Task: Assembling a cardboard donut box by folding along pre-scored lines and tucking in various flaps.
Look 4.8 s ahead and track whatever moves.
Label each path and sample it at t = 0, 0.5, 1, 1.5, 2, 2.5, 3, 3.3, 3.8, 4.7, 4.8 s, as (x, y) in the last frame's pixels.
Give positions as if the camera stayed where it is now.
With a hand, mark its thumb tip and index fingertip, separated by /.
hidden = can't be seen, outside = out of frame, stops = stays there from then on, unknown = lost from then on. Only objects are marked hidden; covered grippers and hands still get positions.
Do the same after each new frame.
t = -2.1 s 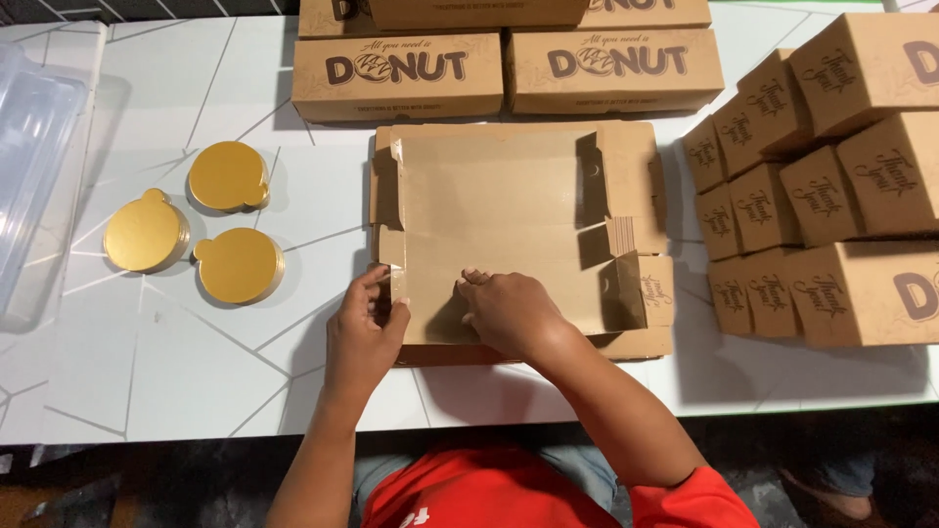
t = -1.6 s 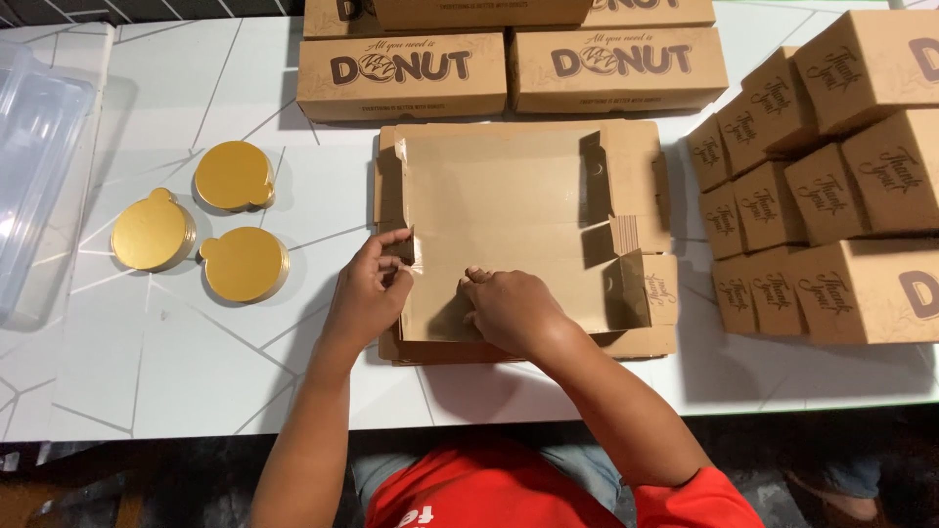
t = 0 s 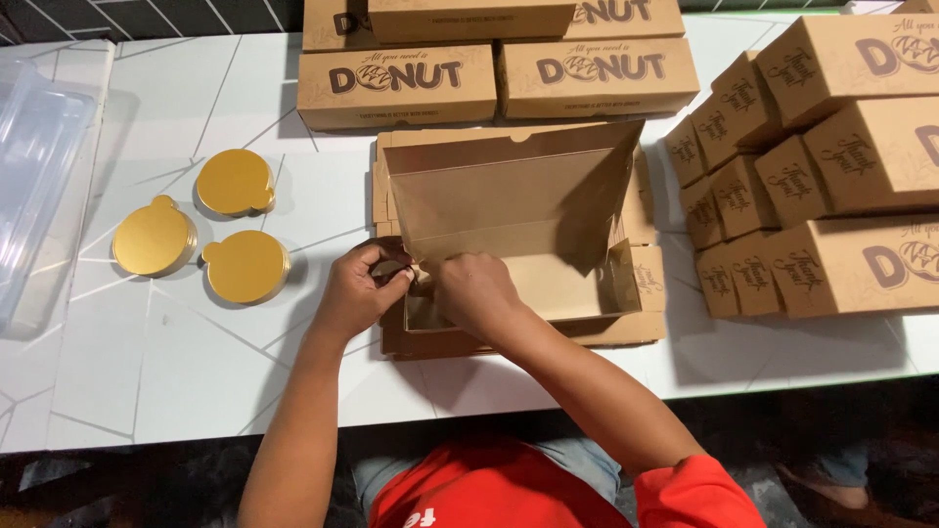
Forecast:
brown cardboard donut box: (514, 238) (513, 245) (514, 244) (512, 247) (521, 274) stops
left hand: (408, 273)/(408, 266) (402, 275)/(407, 265) (402, 269)/(406, 260) (395, 268)/(390, 258) (398, 265)/(385, 254) (393, 265)/(379, 255) (393, 268)/(379, 256) (391, 267)/(381, 255) (393, 263)/(382, 255) (405, 292)/(391, 250) (399, 280)/(396, 271)
right hand: (442, 284)/(443, 279) (429, 298)/(432, 291) (420, 290)/(427, 271) (424, 281)/(426, 274) (448, 297)/(442, 282) (438, 279)/(448, 268) (421, 292)/(420, 277) (439, 293)/(436, 290) (413, 266)/(421, 271) (432, 291)/(442, 287) (432, 294)/(431, 283)

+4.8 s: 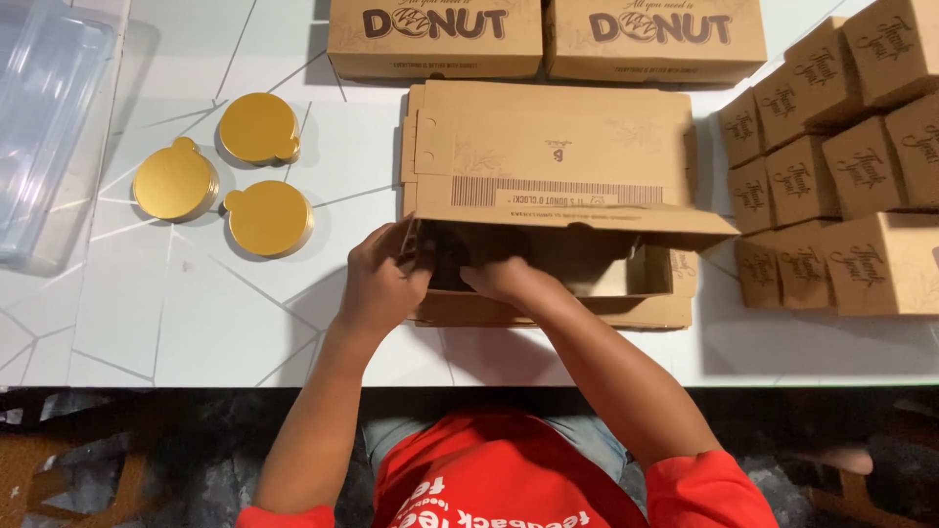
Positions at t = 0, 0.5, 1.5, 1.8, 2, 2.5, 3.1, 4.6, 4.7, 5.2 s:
brown cardboard donut box: (552, 249) (548, 240) (550, 249) (549, 259) (551, 257) (542, 256) (536, 252) (524, 225) (525, 229) (522, 234)
left hand: (425, 243)/(421, 233) (440, 233)/(419, 225) (434, 247)/(426, 226) (427, 258)/(422, 228) (425, 260)/(424, 246) (417, 261)/(407, 274) (581, 321)/(554, 299) (596, 283)/(584, 258) (594, 281)/(583, 261) (639, 229)/(600, 231)
right hand: (453, 261)/(453, 249) (462, 263)/(455, 249) (661, 259)/(679, 256) (652, 254)/(665, 262) (647, 259)/(660, 255) (641, 268)/(645, 229) (662, 252)/(659, 266) (663, 228)/(662, 234) (652, 233)/(657, 243) (656, 240)/(658, 248)

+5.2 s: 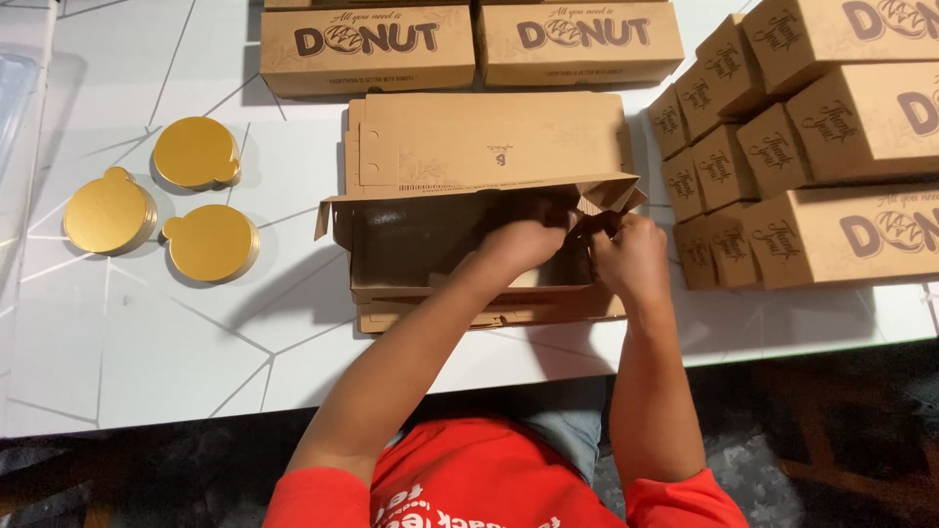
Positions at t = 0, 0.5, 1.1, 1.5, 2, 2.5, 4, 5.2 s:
brown cardboard donut box: (472, 239) (471, 240) (469, 249) (468, 248) (469, 249) (469, 249) (475, 241) (502, 238)
left hand: (575, 225)/(545, 231) (582, 234)/(561, 219) (567, 250)/(571, 235) (566, 250)/(571, 239) (565, 248)/(569, 237) (569, 248)/(572, 234) (364, 273)/(316, 253) (377, 239)/(376, 253)
right hand: (602, 235)/(606, 243) (604, 231)/(603, 245) (596, 231)/(583, 234) (595, 232)/(583, 235) (593, 223)/(585, 232) (593, 226)/(587, 231) (588, 244)/(590, 221) (607, 226)/(598, 222)

